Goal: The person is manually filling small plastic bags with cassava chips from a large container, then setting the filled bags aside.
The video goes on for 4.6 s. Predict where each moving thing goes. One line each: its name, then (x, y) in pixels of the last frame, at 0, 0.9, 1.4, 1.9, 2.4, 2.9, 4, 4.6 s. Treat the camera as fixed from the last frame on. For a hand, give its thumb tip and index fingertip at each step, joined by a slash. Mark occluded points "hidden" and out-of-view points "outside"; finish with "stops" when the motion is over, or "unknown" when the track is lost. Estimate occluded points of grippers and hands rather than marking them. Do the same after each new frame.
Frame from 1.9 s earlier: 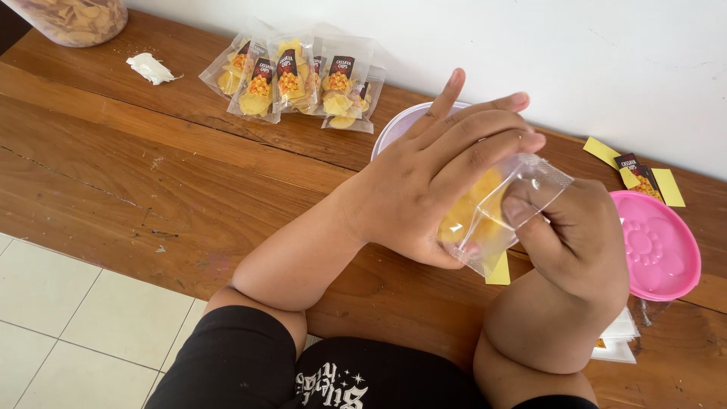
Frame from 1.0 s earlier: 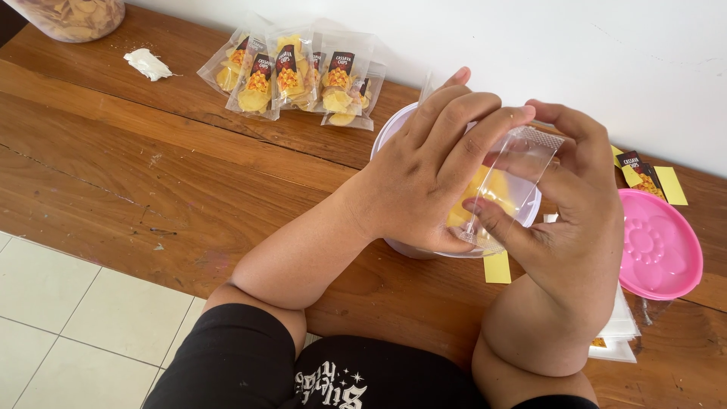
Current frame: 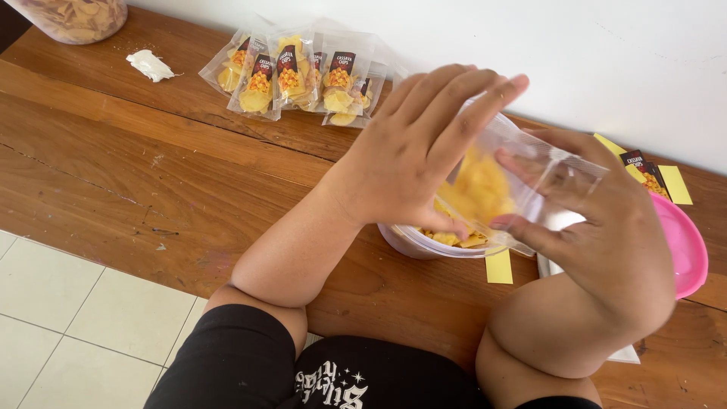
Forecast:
clear plastic cassava chips bag: (505, 182) (528, 193) (526, 156) (462, 130) (434, 123) (433, 125) (478, 141) (481, 149)
left hand: (484, 254)/(513, 88) (458, 223)/(492, 92) (506, 262)/(546, 110) (493, 169)/(464, 60) (398, 110)/(424, 35) (455, 157)/(435, 50) (492, 182)/(506, 107) (480, 189)/(524, 120)
right hand: (495, 221)/(503, 159) (561, 235)/(580, 154) (531, 201)/(572, 128) (493, 165)/(498, 149) (397, 209)/(506, 72) (432, 209)/(482, 83) (622, 123)/(648, 121) (590, 165)/(565, 131)

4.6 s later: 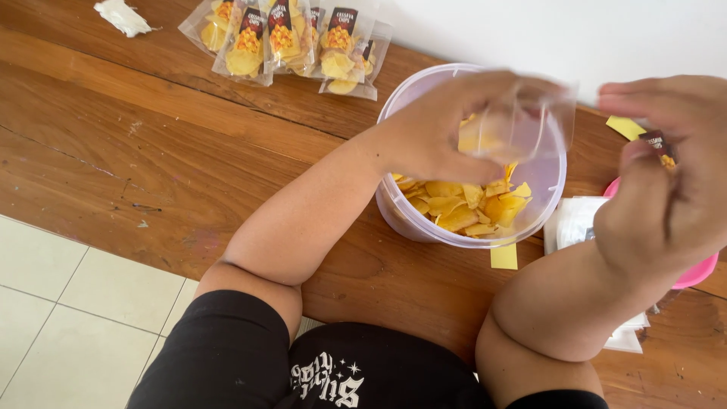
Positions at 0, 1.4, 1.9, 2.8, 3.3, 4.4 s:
clear plastic cassava chips bag: (505, 125) (483, 79) (499, 97) (507, 127) (467, 66) (479, 75)
small yellow cassava chip: hidden (483, 177) (539, 127) (527, 132) hidden hidden
left hand: (501, 172)/(561, 92) (513, 100)/(510, 30) (510, 142)/(537, 47) (520, 174)/(560, 92) (508, 75)/(488, 34) (519, 96)/(512, 30)
right hand: (637, 149)/(611, 107) (462, 189)/(447, 183) (534, 138)/(580, 89) (576, 103)/(579, 98) (475, 162)/(489, 117) (513, 195)/(500, 146)

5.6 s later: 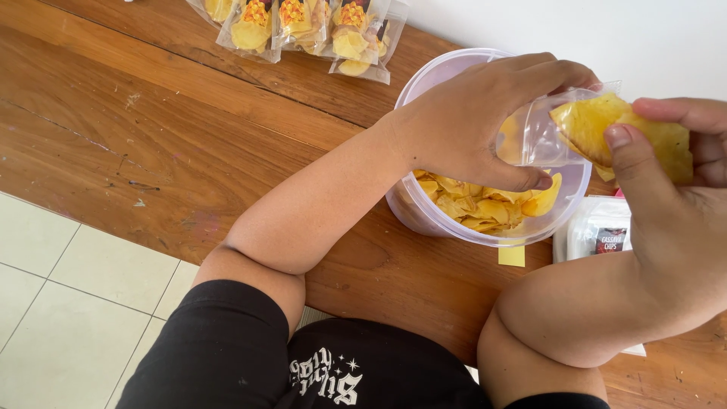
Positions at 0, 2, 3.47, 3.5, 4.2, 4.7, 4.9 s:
clear plastic cassava chips bag: (534, 132) (562, 179) (606, 174) (605, 176) (530, 68) (537, 69) (562, 66)
bunch of yellow cassava chips: (622, 136) (703, 188) hidden hidden hidden hidden hidden
broad yellow cassava chip: hidden hidden hidden hidden hidden (503, 172) (517, 168)
left hand: (546, 179)/(594, 92) (553, 241)/(625, 158) (508, 253)/(565, 180) (503, 255)/(571, 175) (570, 97)/(561, 40) (556, 85)/(581, 31) (577, 117)/(602, 32)
right hand: (624, 126)/(647, 114) (706, 222)/(703, 189) (621, 126)/(703, 126) (621, 126)/(703, 126) (489, 200)/(489, 129) (517, 162)/(509, 162) unknown

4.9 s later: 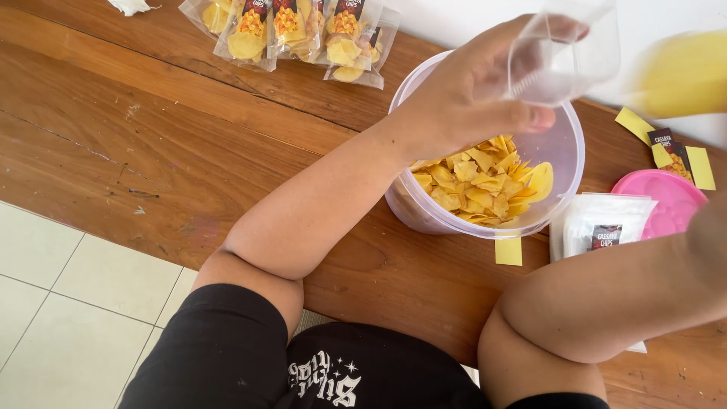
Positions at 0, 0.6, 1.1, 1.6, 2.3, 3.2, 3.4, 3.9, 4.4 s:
clear plastic cassava chips bag: (540, 70) (532, 139) (535, 161) (539, 160) (530, 99) (525, 77) (527, 76) (528, 78) (536, 137)
broad yellow cassava chip: (506, 169) (561, 150) (510, 170) (524, 174) hidden hidden hidden hidden hidden
bunch of yellow cassava chips: hidden hidden hidden hidden hidden hidden (486, 192) (568, 130) (633, 82)
left hand: (556, 118)/(576, 37) (535, 189)/(584, 99) (519, 203)/(606, 115) (564, 228)/(606, 110) (525, 133)/(577, 47) (516, 117)/(547, 39) (515, 117)/(550, 26) (544, 118)/(551, 31) (539, 170)/(578, 109)

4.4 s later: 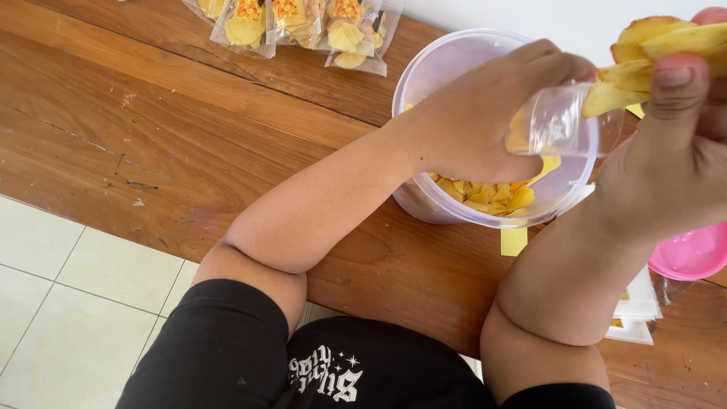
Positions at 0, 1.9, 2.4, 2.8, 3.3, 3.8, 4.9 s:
clear plastic cassava chips bag: (545, 123) (495, 91) (549, 99) (551, 110) (546, 122) (521, 55) (494, 73)
left hand: (547, 158)/(592, 93) (526, 37)/(551, 29) (566, 168)/(575, 87) (569, 173)/(576, 122) (575, 166)/(577, 152) (570, 102)/(561, 34) (565, 49)/(545, 15)
right hand: (692, 57)/(697, 32) (565, 129)/(577, 93) unknown

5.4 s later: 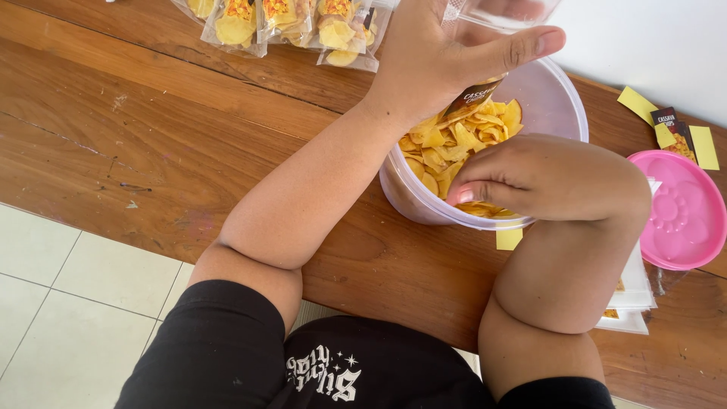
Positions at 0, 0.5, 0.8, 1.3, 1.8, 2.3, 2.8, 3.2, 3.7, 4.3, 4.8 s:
clear plastic cassava chips bag: (486, 70) (489, 70) (491, 66) (521, 62) (535, 92) (543, 117) (534, 95) (540, 112) (507, 52) (497, 57) (500, 52)
pinch of yellow cassava chips: hidden hidden hidden (522, 164) (673, 93) (661, 96) hidden hidden hidden hidden hidden
left hand: (558, 39)/(530, 4) (559, 50)/outside (558, 52)/(540, 1) (565, 105)/(567, 22) (556, 163)/(558, 97) (557, 181)/(566, 119) (561, 159)/(561, 104) (553, 171)/(544, 125) (563, 79)/(550, 32) (560, 64)/(546, 15) (559, 62)/(544, 22)
right hand: (464, 193)/(455, 207) (497, 217)/(488, 215) (485, 237)/(446, 203) (508, 170)/(497, 176) outside/(704, 66) (677, 58)/(668, 83) (642, 177)/(614, 101) (529, 181)/(513, 116) (611, 165)/(590, 137) (459, 238)/(455, 214) (510, 184)/(476, 155)

